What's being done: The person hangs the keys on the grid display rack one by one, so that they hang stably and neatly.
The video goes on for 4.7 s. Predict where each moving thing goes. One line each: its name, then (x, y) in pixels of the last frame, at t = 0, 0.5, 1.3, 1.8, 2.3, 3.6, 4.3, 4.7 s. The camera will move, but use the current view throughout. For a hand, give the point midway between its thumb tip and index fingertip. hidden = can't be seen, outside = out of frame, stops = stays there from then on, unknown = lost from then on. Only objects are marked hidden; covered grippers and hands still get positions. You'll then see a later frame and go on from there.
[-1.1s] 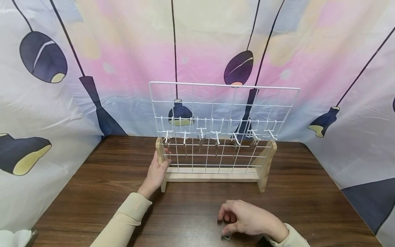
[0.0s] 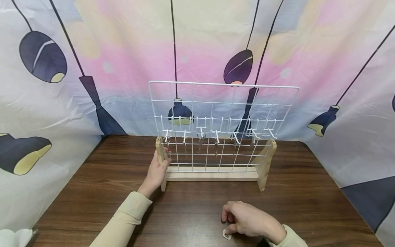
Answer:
silver key: (227, 233) (227, 231) (227, 230) (226, 230) (225, 229) (256, 163) (273, 144) (273, 144)
right hand: (220, 230) (223, 231) (222, 232) (221, 231) (223, 230) (256, 160) (274, 142) (274, 140)

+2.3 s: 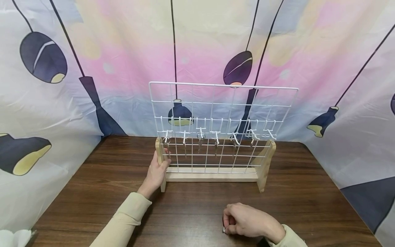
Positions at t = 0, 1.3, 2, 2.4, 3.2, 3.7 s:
silver key: (224, 229) (256, 163) (273, 145) stops
right hand: (223, 231) (256, 160) (274, 142) (273, 141) (272, 141) (278, 145)

